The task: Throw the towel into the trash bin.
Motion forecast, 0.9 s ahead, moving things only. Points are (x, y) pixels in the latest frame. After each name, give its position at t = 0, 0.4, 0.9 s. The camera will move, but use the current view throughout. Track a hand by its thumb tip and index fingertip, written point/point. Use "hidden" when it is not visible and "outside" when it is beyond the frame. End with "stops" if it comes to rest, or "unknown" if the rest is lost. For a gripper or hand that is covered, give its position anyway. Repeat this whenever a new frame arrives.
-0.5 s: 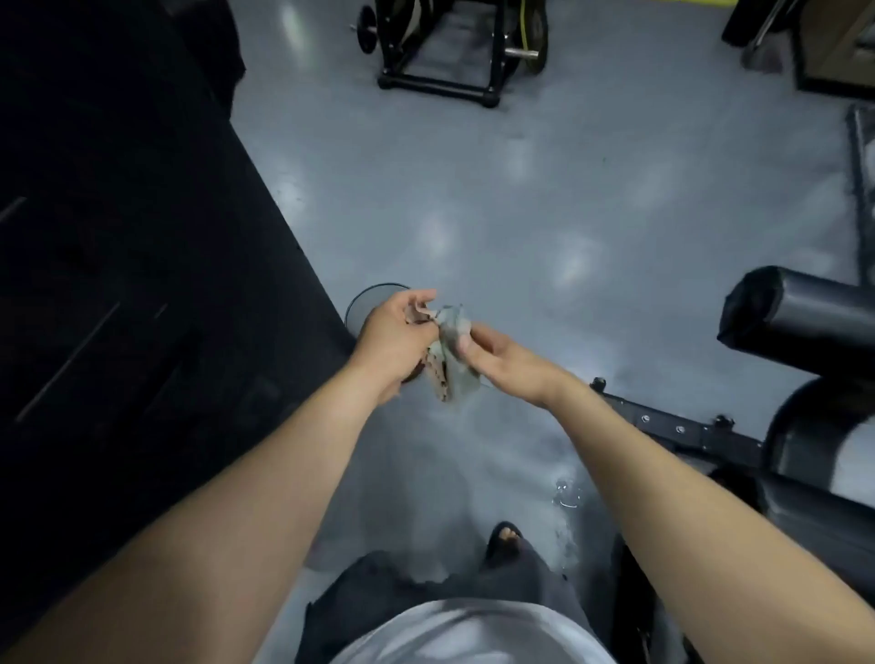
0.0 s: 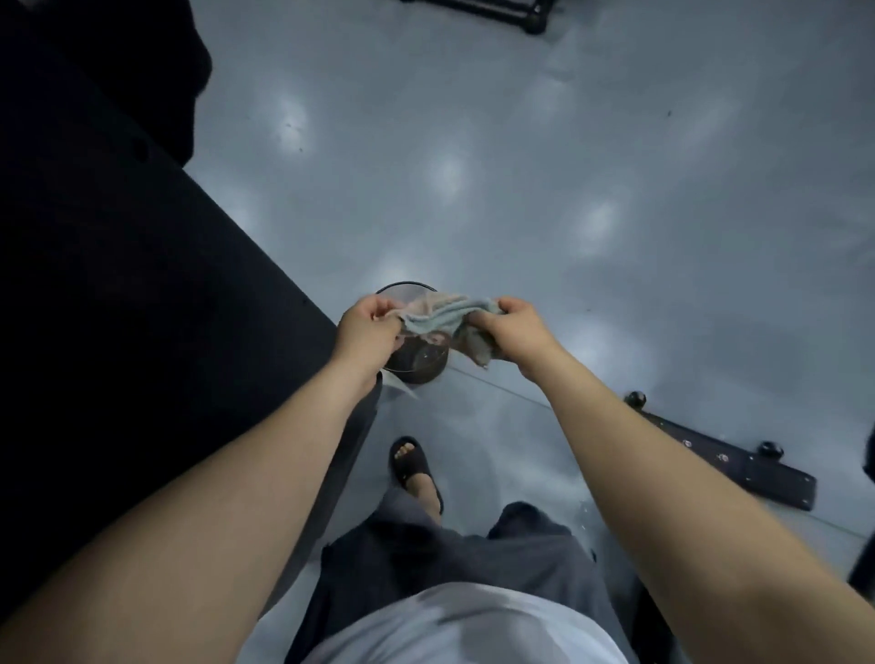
crumpled gray-green and beige towel: (442, 320) (434, 295) (414, 324)
left hand: (396, 324)/(403, 314) (416, 306)/(422, 290) (388, 333)/(392, 330)
right hand: (468, 321)/(476, 323) (432, 297)/(436, 299) (416, 321)/(415, 318)

